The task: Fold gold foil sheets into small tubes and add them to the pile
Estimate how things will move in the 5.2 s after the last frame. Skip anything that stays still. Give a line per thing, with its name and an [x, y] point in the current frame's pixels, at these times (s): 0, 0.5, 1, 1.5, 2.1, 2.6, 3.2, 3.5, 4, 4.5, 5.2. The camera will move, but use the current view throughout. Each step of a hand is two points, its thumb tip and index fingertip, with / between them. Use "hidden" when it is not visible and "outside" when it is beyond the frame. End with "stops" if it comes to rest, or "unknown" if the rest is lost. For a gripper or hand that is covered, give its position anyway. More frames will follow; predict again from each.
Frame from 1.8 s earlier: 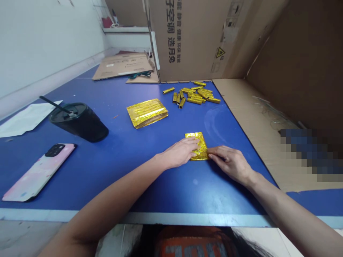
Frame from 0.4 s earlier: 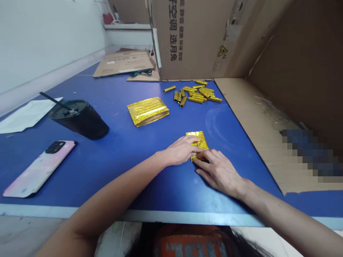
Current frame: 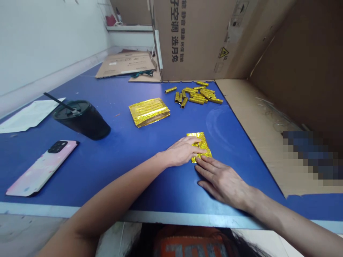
gold foil sheet: [199, 148] [198, 148] [198, 148] [202, 150] [201, 155] [200, 155] [207, 160] [204, 159] [202, 170] [202, 172] [199, 169]
left hand: [197, 153]/[206, 153] [196, 153]/[206, 152] [194, 154]/[205, 145] [195, 157]/[202, 156] [193, 183]/[190, 163] [200, 197]/[194, 166] [191, 175]/[196, 158] [193, 179]/[196, 159] [190, 166]/[190, 159] [190, 158]/[189, 152] [191, 150]/[188, 152]
right hand: [200, 182]/[194, 168] [208, 179]/[203, 160] [209, 185]/[202, 161] [202, 194]/[199, 169] [193, 204]/[190, 179] [196, 209]/[192, 180] [194, 211]/[186, 179] [198, 168]/[191, 158] [200, 159]/[205, 163] [198, 153]/[201, 151] [200, 148]/[208, 156]

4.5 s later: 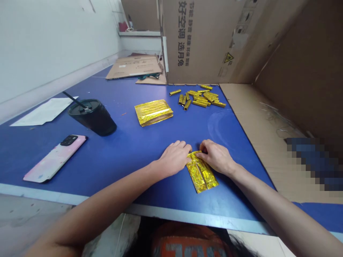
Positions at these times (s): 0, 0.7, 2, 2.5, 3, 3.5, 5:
gold foil sheet: [201, 172] [198, 169] [196, 168] [195, 164] [191, 155] [190, 155] [187, 155]
left hand: [190, 158]/[190, 152] [191, 150]/[188, 152] [193, 148]/[191, 152] [190, 145]/[190, 149] [190, 140]/[188, 141] [191, 145]/[188, 146] [185, 160]/[185, 147]
right hand: [198, 153]/[201, 152] [200, 149]/[208, 157] [197, 151]/[203, 161] [196, 151]/[206, 162] [195, 163]/[195, 163] [190, 172]/[191, 169] [197, 169]/[191, 155]

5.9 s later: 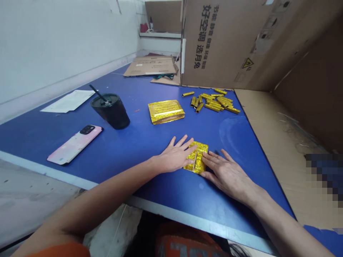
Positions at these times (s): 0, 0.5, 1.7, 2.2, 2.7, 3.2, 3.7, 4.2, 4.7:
left hand: [192, 162]/[197, 147] [192, 161]/[197, 146] [192, 161]/[199, 147] [192, 161]/[198, 148] [193, 162]/[197, 148] [194, 172]/[196, 146] [197, 186]/[203, 160] [196, 185]/[203, 161] [195, 188]/[201, 162]
right hand: [203, 174]/[201, 160] [204, 155]/[201, 155] [208, 152]/[205, 154] [205, 153]/[203, 152] [194, 165]/[196, 146] [200, 174]/[197, 145] [201, 174]/[197, 146] [213, 177]/[203, 170] [198, 183]/[193, 154]

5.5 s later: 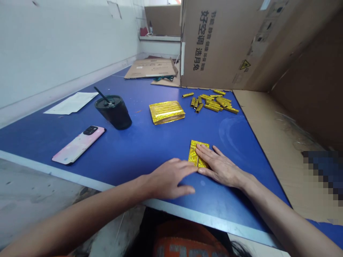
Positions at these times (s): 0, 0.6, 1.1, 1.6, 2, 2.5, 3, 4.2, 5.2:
left hand: [194, 192]/[200, 170] [190, 161]/[199, 159] [189, 162]/[200, 161] [193, 174]/[201, 160] [196, 160]/[200, 160] [195, 156]/[195, 159] [194, 155]/[194, 152] [196, 165]/[198, 154] [196, 177]/[200, 157]
right hand: [199, 171]/[195, 150] [204, 181]/[197, 150] [207, 179]/[200, 160] [209, 163]/[206, 168] [207, 158]/[207, 160] [208, 156]/[207, 162] [208, 155]/[207, 156] [209, 155]/[206, 156] [209, 153]/[209, 148]

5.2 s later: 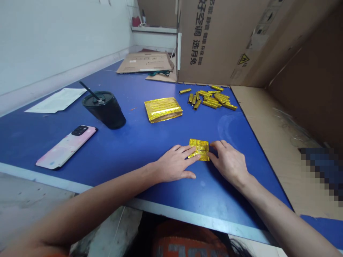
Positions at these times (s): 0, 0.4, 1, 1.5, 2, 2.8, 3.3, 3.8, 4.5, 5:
left hand: [196, 178]/[200, 157] [196, 180]/[199, 156] [187, 185]/[193, 158] [199, 183]/[199, 152] [196, 185]/[198, 152] [190, 187]/[197, 159] [190, 180]/[195, 155] [191, 181]/[196, 154] [203, 183]/[203, 162] [203, 189]/[204, 165]
right hand: [209, 152]/[208, 147] [196, 172]/[198, 148] [194, 174]/[197, 149] [195, 175]/[198, 148] [194, 174]/[200, 149] [195, 172]/[201, 149] [194, 173]/[199, 149] [200, 176]/[204, 151] [211, 159]/[208, 147] [207, 164]/[207, 146]

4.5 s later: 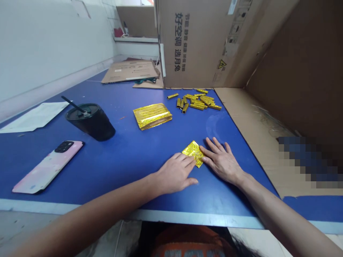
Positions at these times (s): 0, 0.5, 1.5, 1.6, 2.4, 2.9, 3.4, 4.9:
left hand: [198, 182]/[196, 162] [198, 188]/[197, 164] [199, 195]/[198, 163] stops
right hand: [203, 158]/[200, 147] [199, 163]/[198, 146] [190, 151]/[187, 138] unknown

